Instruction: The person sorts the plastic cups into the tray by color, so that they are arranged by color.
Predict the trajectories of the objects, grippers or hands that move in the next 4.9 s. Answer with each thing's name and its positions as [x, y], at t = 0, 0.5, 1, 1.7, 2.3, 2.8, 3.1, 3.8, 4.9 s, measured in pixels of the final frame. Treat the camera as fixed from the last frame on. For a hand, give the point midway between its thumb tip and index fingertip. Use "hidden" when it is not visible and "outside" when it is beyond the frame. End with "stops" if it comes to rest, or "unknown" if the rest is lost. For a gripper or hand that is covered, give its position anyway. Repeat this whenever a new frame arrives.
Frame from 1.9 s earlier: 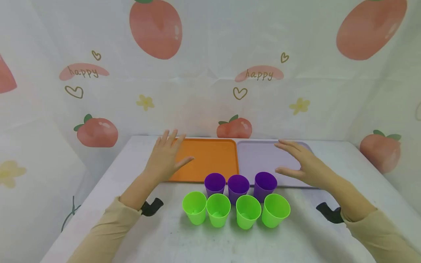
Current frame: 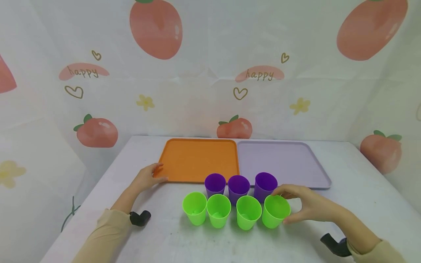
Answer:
green plastic cup: [276, 211] [278, 209] [284, 195] [272, 170] [256, 157] [237, 155] [228, 155] [207, 153] [182, 157]
right hand: [277, 211] [280, 205] [284, 190] [272, 168] [254, 156] [235, 154] [224, 152] [203, 151] [176, 155]

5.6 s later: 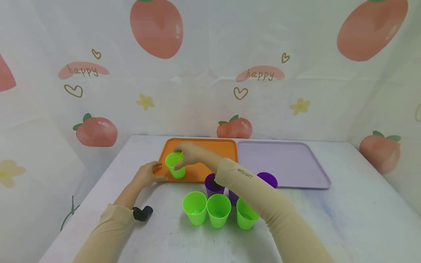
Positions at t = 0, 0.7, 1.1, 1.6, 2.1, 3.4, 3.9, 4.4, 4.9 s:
green plastic cup: [247, 214] [247, 214] [247, 214] [247, 214] [247, 214] [247, 214] [248, 211] [251, 206] [255, 197]
right hand: [171, 162] [173, 155] [190, 147] [226, 161] [248, 182] [248, 211] [248, 210] [252, 205] [256, 196]

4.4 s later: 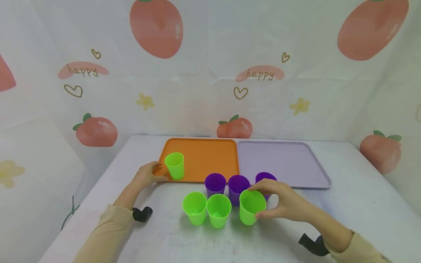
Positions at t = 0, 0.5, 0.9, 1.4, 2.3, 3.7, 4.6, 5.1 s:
green plastic cup: [251, 207] [255, 197] [256, 188] [254, 179] [243, 162] [219, 157] [208, 157] [202, 159]
right hand: [252, 206] [255, 196] [258, 187] [257, 177] [245, 159] [217, 152] [206, 152] [198, 155]

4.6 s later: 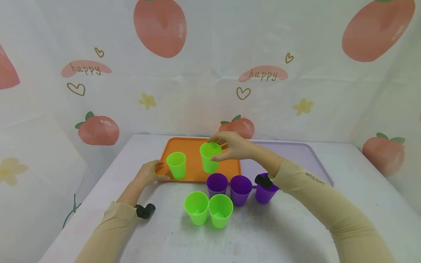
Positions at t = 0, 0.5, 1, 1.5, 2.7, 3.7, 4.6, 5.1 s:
green plastic cup: [210, 157] [204, 159] [200, 162] [197, 166] stops
right hand: [208, 152] [201, 155] [195, 157] [192, 161] [191, 162] [208, 158] [234, 178] [234, 191]

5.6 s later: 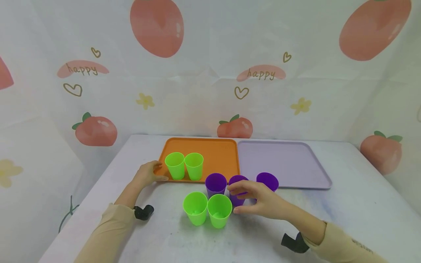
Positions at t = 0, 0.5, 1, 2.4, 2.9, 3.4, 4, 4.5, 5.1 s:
green plastic cup: [220, 210] [220, 210] [219, 210] [223, 209] [227, 207] [232, 200] [240, 186] [244, 174] [245, 162]
right hand: [229, 203] [224, 209] [220, 210] [221, 208] [226, 206] [232, 199] [241, 185] [246, 172] [247, 160]

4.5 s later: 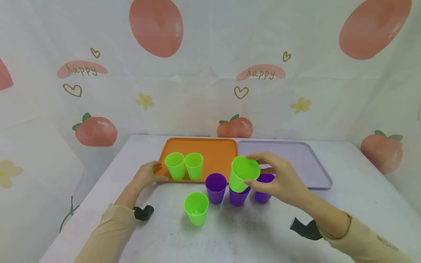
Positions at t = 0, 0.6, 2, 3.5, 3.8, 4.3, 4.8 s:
green plastic cup: [243, 174] [245, 162] [232, 154] [218, 161] [218, 163] [214, 164] [214, 164]
right hand: [246, 172] [247, 160] [232, 149] [216, 158] [215, 159] [212, 162] [211, 162]

